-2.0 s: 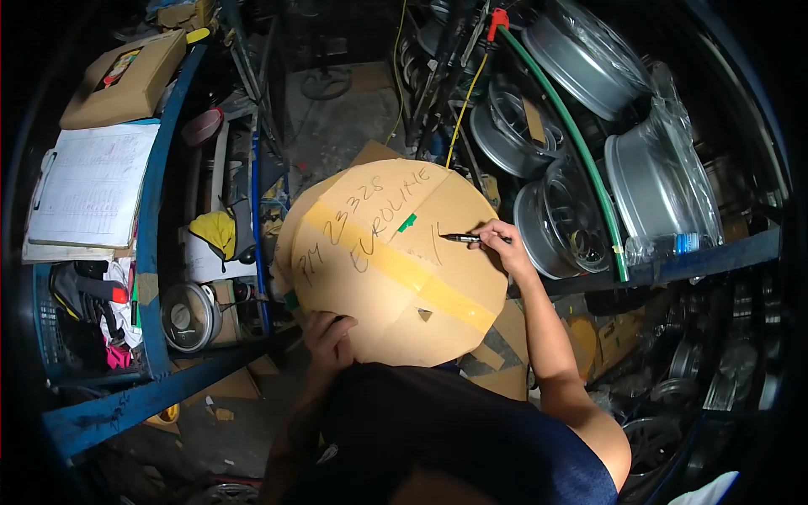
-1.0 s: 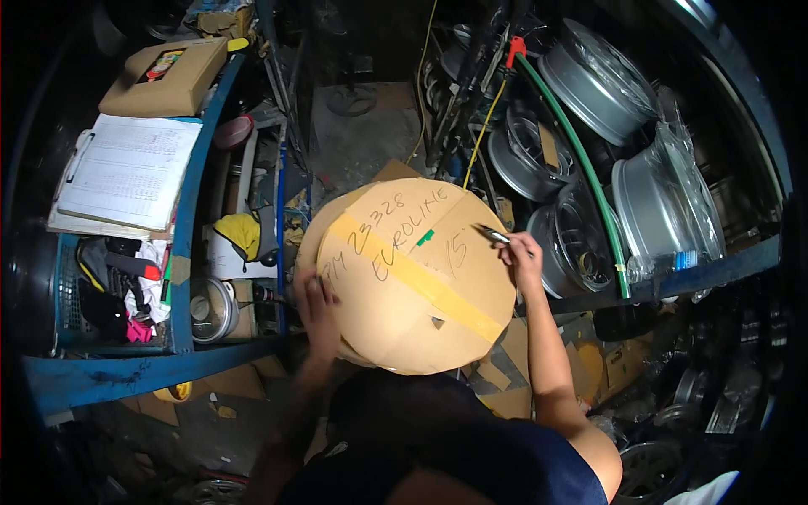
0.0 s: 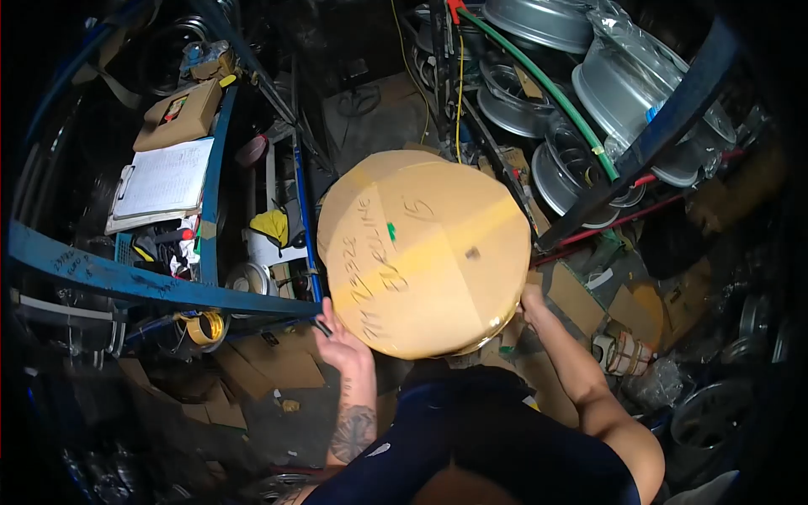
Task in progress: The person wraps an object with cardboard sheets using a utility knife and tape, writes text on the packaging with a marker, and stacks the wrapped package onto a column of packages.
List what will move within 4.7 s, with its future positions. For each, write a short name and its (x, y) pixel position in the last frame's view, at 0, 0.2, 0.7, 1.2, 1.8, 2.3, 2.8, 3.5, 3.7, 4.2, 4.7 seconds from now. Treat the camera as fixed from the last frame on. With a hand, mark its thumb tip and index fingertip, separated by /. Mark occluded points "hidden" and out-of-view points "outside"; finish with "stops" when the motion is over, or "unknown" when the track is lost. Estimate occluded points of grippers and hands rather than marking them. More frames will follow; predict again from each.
round cardboard package wrapped in yellow tape: (427, 258) (417, 237) (390, 187) (400, 179) (407, 182) (417, 183) (425, 187) (435, 181) stops
black marker: hidden hidden (387, 200) (393, 193) (410, 213) (418, 215) (447, 194) (465, 196) (468, 203) (471, 182) (483, 192)
black marker cap: (323, 327) (300, 249) (293, 183) (298, 190) (309, 196) (308, 196) (307, 203) (324, 190) (322, 190) stops
left hand: (312, 326)/(323, 316) (286, 247)/(304, 239) (282, 183)/(299, 177) (286, 190)/(304, 185) (297, 196)/(315, 191) (296, 195)/(314, 191) (296, 202)/(314, 197) (310, 186)/(325, 184) (311, 185)/(322, 182) (305, 188)/(317, 186) (305, 187)/(316, 185)
right hand: (520, 282)/(511, 284) (527, 243)/(520, 254) (389, 207)/(376, 193) (397, 204)/(381, 184) (412, 219)/(399, 200) (423, 226)/(406, 203) (451, 204)/(438, 185) (468, 203)/(459, 185) (473, 210)/(461, 192) (476, 191)/(466, 170) (486, 197)/(476, 181)

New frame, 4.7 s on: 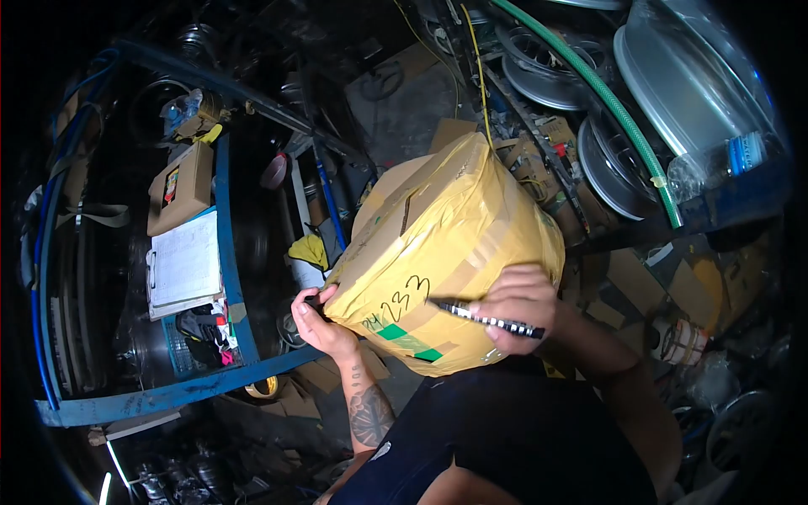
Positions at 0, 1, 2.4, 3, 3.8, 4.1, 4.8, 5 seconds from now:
black marker: (486, 318) (511, 259) (460, 348) (485, 333) (516, 303) (534, 288) (549, 272) (549, 269)
right hand: (492, 319)/(477, 307) (513, 270)/(506, 245) (463, 354)/(445, 347) (490, 338)/(473, 324) (521, 310)/(511, 295) (539, 298)/(530, 283) (555, 275)/(544, 261) (557, 272)/(544, 262)

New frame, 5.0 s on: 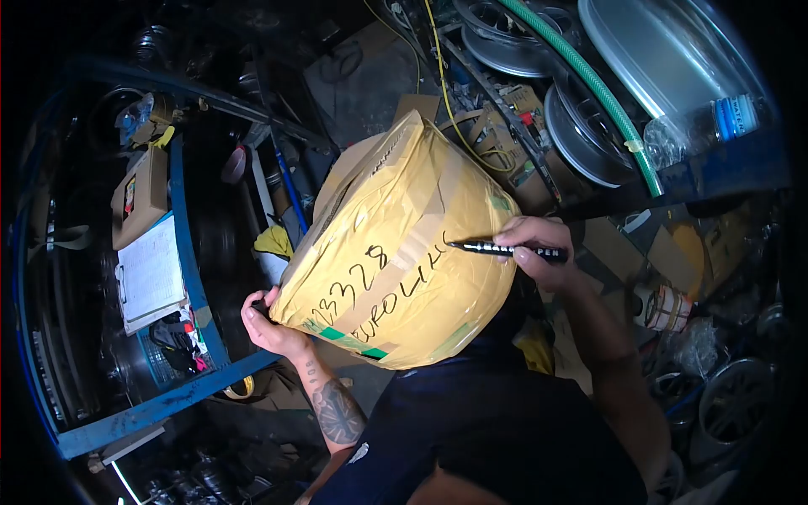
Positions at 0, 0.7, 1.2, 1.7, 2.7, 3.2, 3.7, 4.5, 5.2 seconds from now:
round cardboard package wrapped in yellow tape: (398, 247) (401, 251) (396, 253) (395, 249) (394, 244) (394, 249) (353, 252) (336, 245) (336, 245)
black marker: (508, 250) (500, 272) (515, 287) (499, 331) (505, 295) (542, 188) (580, 280) (265, 277) (169, 334)
black marker cap: (259, 306) (260, 310) (261, 308) (255, 299) (253, 292) (259, 297) (250, 225) (256, 283) hidden
left hand: (246, 311)/(258, 291) (247, 316)/(259, 296) (247, 316)/(260, 296) (241, 303)/(253, 284) (240, 297)/(250, 278) (248, 303)/(263, 285) (240, 228)/(261, 216) (262, 285)/(258, 269) (160, 342)/(161, 339)
right hand: (517, 254)/(501, 242) (509, 283)/(494, 265) (529, 295)/(509, 279) (500, 337)/(483, 329) (511, 303)/(498, 286) (545, 191)/(535, 173) (567, 272)/(583, 251) (257, 282)/(258, 270) (264, 274)/(269, 240)

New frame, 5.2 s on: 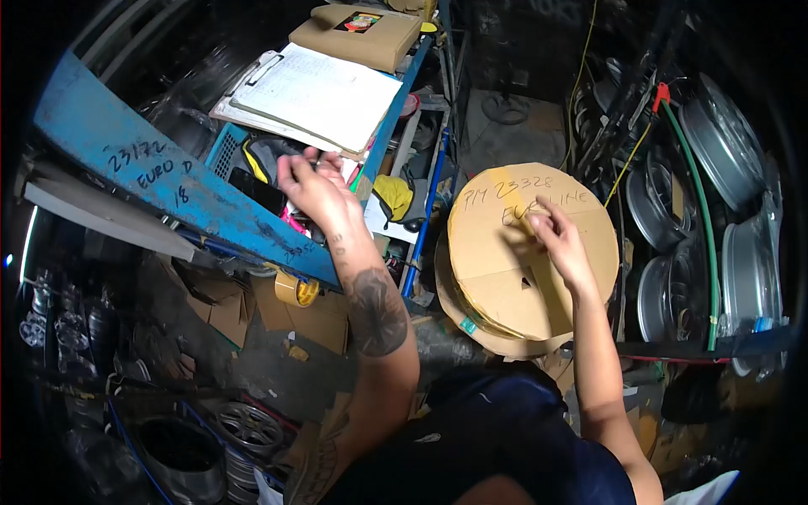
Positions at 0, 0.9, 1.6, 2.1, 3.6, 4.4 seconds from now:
round cardboard package wrapped in yellow tape: (532, 251) (553, 276) (574, 420) (647, 458) (743, 431) hidden
left hand: (293, 155)/(282, 155) (545, 195)/(536, 205) (626, 375)/(606, 361) (685, 398)/(673, 393) (757, 396)/(751, 396) unknown
right hand: (533, 223)/(536, 203) (571, 362)/(556, 363) (580, 450)/(574, 439) outside/(633, 503) unknown

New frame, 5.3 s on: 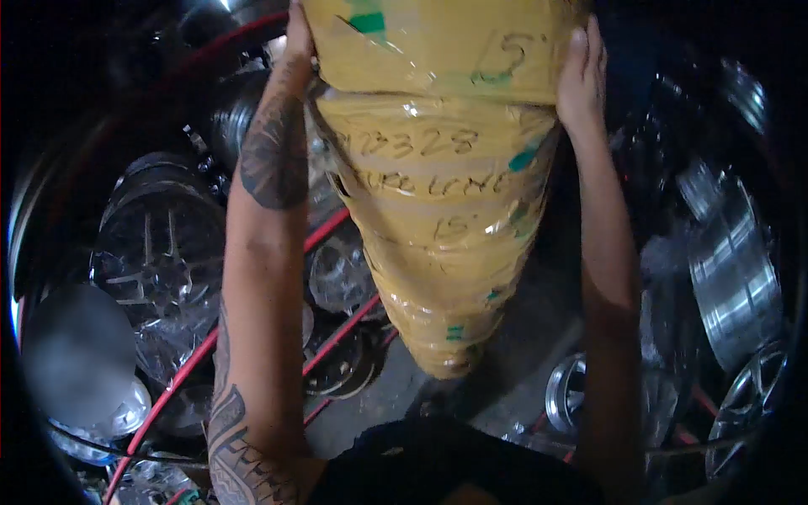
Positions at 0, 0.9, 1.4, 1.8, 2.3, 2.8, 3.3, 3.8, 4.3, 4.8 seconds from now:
round cardboard package wrapped in yellow tape: (442, 44) hidden hidden hidden hidden hidden (428, 25) (428, 25) hidden hidden
left hand: outside (333, 467)/(339, 466) outside outside (328, 499)/(331, 498) (349, 485)/(354, 488) (335, 499)/(339, 500) (336, 458)/(340, 455) (359, 494)/(362, 492) (365, 457)/(368, 456)
right hand: (566, 22)/(592, 16) (489, 444)/(492, 439) (457, 435)/(456, 429) (428, 468)/(427, 462) (417, 268)/(499, 218) (418, 267)/(469, 217) (609, 89)/(648, 88) (566, 250)/(569, 224) (476, 425)/(477, 422) (384, 426)/(385, 425)

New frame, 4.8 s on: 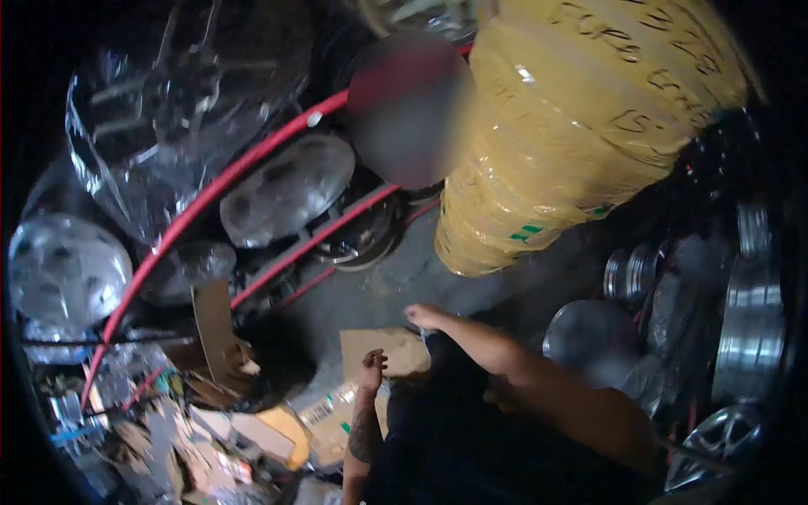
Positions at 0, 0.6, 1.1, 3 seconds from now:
left hand: (380, 352)/(382, 350) (357, 446)/(361, 444) (315, 433)/(320, 430) (315, 419)/(320, 416)
right hand: (407, 317)/(407, 315) (408, 374)/(408, 369) (417, 392)/(416, 385) (492, 267)/(485, 268)

